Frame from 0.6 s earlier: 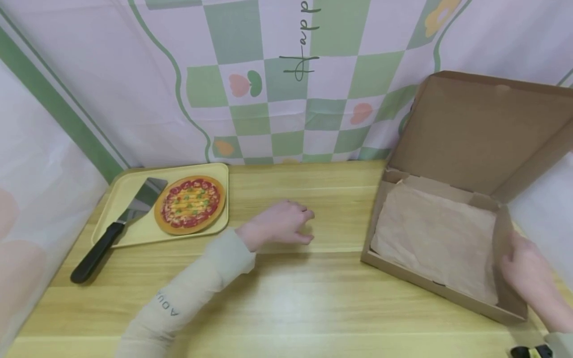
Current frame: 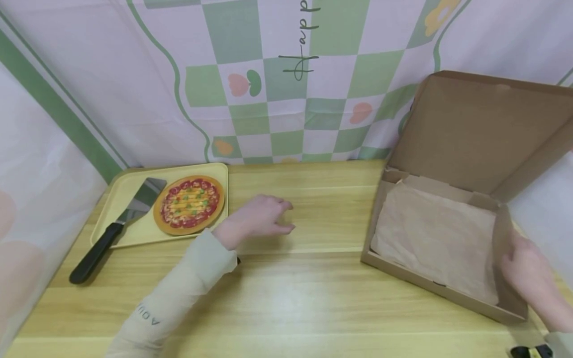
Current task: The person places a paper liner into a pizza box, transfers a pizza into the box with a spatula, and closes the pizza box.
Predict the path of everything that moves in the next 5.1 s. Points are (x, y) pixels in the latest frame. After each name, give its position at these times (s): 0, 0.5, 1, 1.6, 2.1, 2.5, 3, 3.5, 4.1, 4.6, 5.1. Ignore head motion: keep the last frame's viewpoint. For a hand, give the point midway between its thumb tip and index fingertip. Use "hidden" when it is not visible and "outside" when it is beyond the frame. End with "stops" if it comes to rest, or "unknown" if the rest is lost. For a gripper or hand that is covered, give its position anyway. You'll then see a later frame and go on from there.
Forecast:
left hand: (305, 218) (287, 205) (262, 204) (233, 215) (209, 219) (194, 215) (174, 210) (155, 209) (140, 221) (135, 234) (131, 238)

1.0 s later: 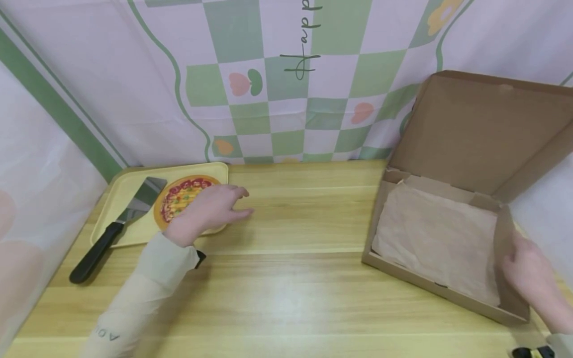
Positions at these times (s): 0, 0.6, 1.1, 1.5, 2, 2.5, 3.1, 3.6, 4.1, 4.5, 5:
left hand: (262, 204) (233, 215) (210, 219) (194, 215) (175, 209) (155, 209) (140, 221) (135, 234) (131, 237) (122, 237) (120, 238)

